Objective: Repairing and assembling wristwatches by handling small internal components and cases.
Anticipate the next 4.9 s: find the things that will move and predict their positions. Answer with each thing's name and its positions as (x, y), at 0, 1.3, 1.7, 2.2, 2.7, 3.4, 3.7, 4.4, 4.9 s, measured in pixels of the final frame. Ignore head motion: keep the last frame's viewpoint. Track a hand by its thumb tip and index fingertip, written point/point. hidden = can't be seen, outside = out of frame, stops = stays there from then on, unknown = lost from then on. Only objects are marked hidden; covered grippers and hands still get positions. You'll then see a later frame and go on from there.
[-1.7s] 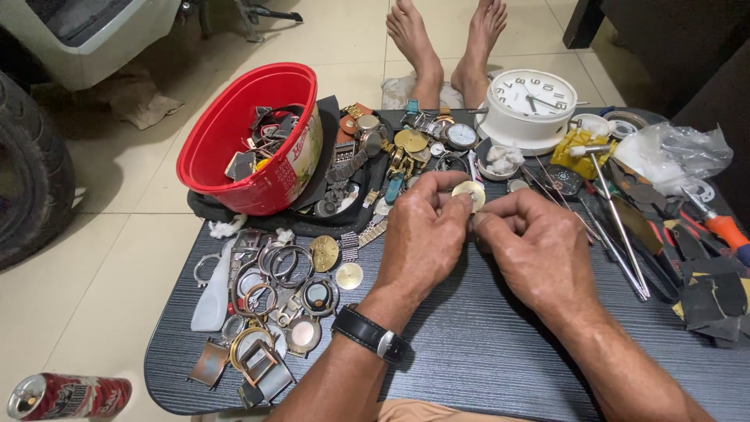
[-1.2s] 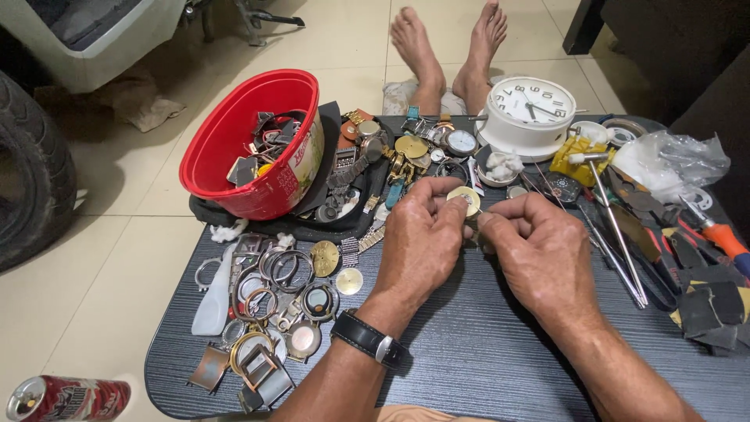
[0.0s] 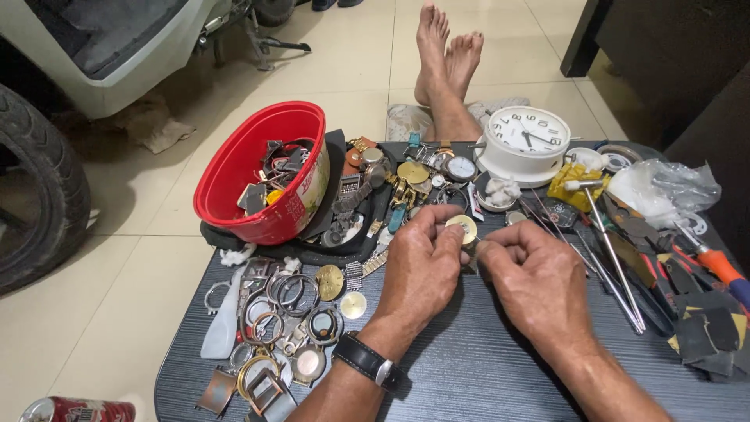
right hand: (486, 254)/(487, 259) (489, 252)/(484, 248) (491, 249)/(490, 242) (484, 256)/(481, 249) (484, 253)/(484, 247) (485, 257)/(482, 251) (490, 253)/(486, 247) (485, 255)/(482, 246) (491, 252)/(489, 245)

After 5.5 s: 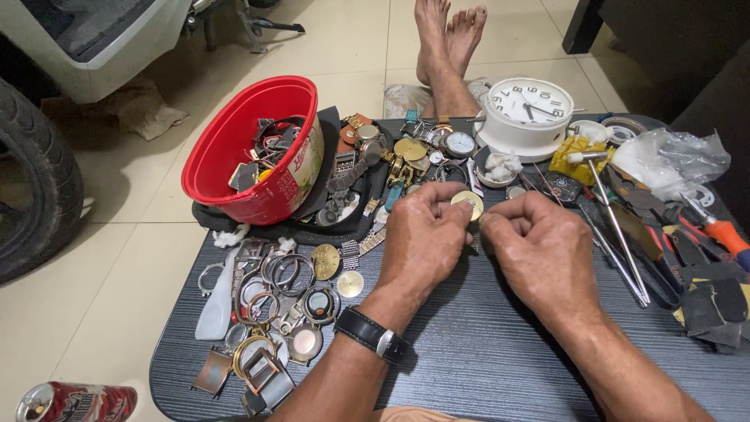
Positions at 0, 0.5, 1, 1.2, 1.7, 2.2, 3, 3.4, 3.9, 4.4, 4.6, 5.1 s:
right hand: (493, 226)/(490, 220) (493, 230)/(488, 222) (488, 231)/(484, 224) (490, 230)/(487, 222) (487, 213)/(493, 205) (488, 225)/(487, 218) (493, 226)/(489, 219) (491, 213)/(492, 208) (495, 214)/(500, 204) (491, 229)/(489, 220) stops

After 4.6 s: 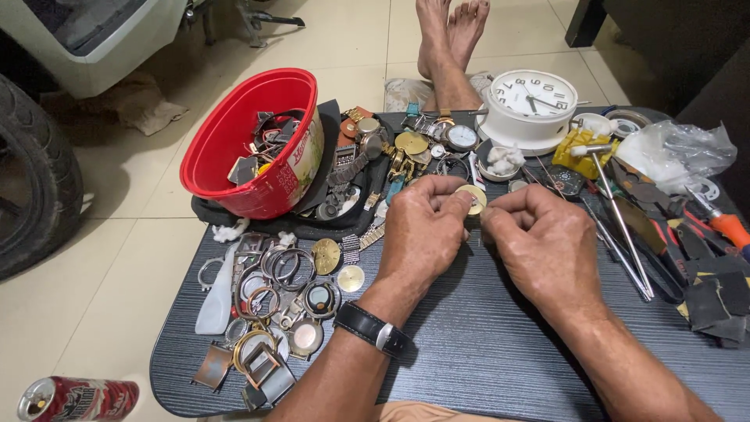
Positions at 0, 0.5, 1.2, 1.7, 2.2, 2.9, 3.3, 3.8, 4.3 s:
left hand: (462, 199)/(461, 187) (461, 199)/(463, 187) (457, 195)/(457, 186) (457, 198)/(459, 188) (464, 198)/(467, 188) (478, 196)/(478, 197) (464, 191)/(468, 191) (465, 195)/(469, 195) (468, 198)/(476, 197)
right hand: (493, 221)/(491, 211) (494, 223)/(491, 213) (488, 222)/(485, 214) (492, 220)/(490, 213) (499, 212)/(495, 203) (494, 209)/(503, 192) (492, 213)/(496, 211) stops

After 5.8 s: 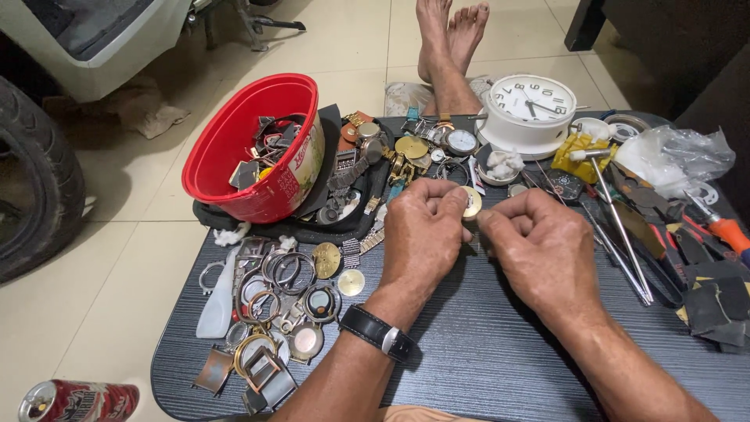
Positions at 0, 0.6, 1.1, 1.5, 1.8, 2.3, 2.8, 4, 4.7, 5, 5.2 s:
right hand: (490, 223)/(488, 221) (486, 226)/(486, 221) (482, 227)/(481, 223) (487, 225)/(485, 221) (495, 206)/(500, 200) (496, 209)/(498, 206) (488, 224)/(484, 218) stops

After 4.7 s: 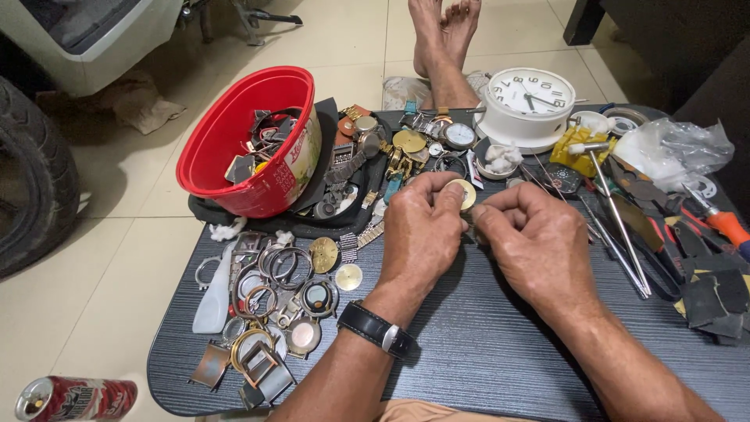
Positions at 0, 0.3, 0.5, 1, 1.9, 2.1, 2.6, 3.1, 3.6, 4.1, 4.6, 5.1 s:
round gold watch dial: (463, 193) (464, 193) (465, 195) (465, 196) (470, 198) (467, 196) (467, 195) (469, 195) (468, 195) (436, 185) (396, 189) hidden
left hand: (452, 189)/(458, 180) (453, 190)/(459, 180) (454, 190)/(462, 183) (456, 192)/(464, 184) (461, 194)/(468, 189) (453, 192)/(461, 183) (454, 191)/(458, 184) (461, 195)/(454, 183) (454, 194)/(456, 180) (434, 181)/(436, 169) (397, 194)/(395, 184) (388, 157)/(383, 139)
right hand: (485, 217)/(482, 212) (487, 219)/(484, 215) (485, 220)/(481, 214) (489, 221)/(484, 215) (487, 216)/(485, 209) (489, 213)/(487, 207) (480, 223)/(477, 217) (480, 210)/(481, 203) (483, 220)/(481, 213) (497, 198)/(498, 194) (533, 198)/(527, 187) (533, 206)/(527, 197)

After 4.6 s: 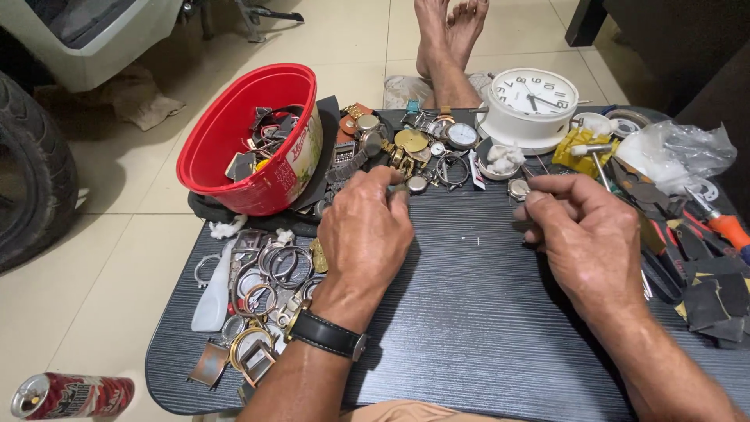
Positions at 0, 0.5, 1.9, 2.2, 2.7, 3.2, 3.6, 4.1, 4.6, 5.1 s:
gold metal-band wristwatch: (368, 124) (368, 124) hidden hidden hidden (360, 102) (368, 116) (436, 106) (503, 198) (524, 204)
left hand: (398, 194)/(397, 183) (390, 157)/(385, 139) (383, 122)/(372, 102) (386, 124)/(367, 100) (378, 126)/(369, 99) (363, 114)/(354, 90) (363, 125)/(364, 106) (422, 99)/(428, 81) (487, 207)/(500, 175) (521, 223)/(504, 212)
right hand: (535, 200)/(529, 189) (534, 208)/(529, 199) (531, 207)/(525, 200) (532, 205)/(526, 200) (530, 205)/(522, 200) (529, 205)/(522, 201) (531, 205)/(524, 199) (535, 202)/(532, 192) (505, 230)/(501, 199) (540, 213)/(538, 191)

